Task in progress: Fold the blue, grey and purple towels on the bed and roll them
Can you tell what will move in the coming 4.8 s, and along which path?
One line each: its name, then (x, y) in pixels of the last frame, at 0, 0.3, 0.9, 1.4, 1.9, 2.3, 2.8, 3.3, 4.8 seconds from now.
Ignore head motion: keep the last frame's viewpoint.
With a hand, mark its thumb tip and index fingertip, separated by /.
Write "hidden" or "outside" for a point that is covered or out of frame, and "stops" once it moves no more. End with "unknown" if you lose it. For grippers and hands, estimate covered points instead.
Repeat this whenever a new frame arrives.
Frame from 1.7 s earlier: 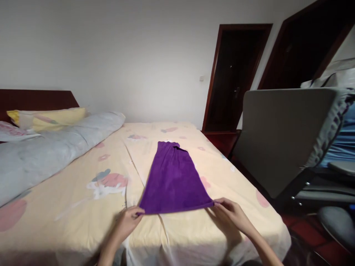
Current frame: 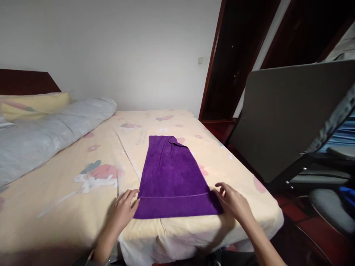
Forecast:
purple towel: (174, 178) (173, 179) (173, 175) (172, 168) (172, 174) (172, 175) (172, 167) (170, 163) (174, 171)
right hand: (214, 191)/(215, 189) (220, 215)/(207, 204) (218, 203)/(211, 202) (205, 183)/(206, 185) (210, 187)/(209, 187) (216, 204)/(203, 190) (209, 178)/(204, 178) (204, 171)/(204, 165) (210, 181)/(207, 174)

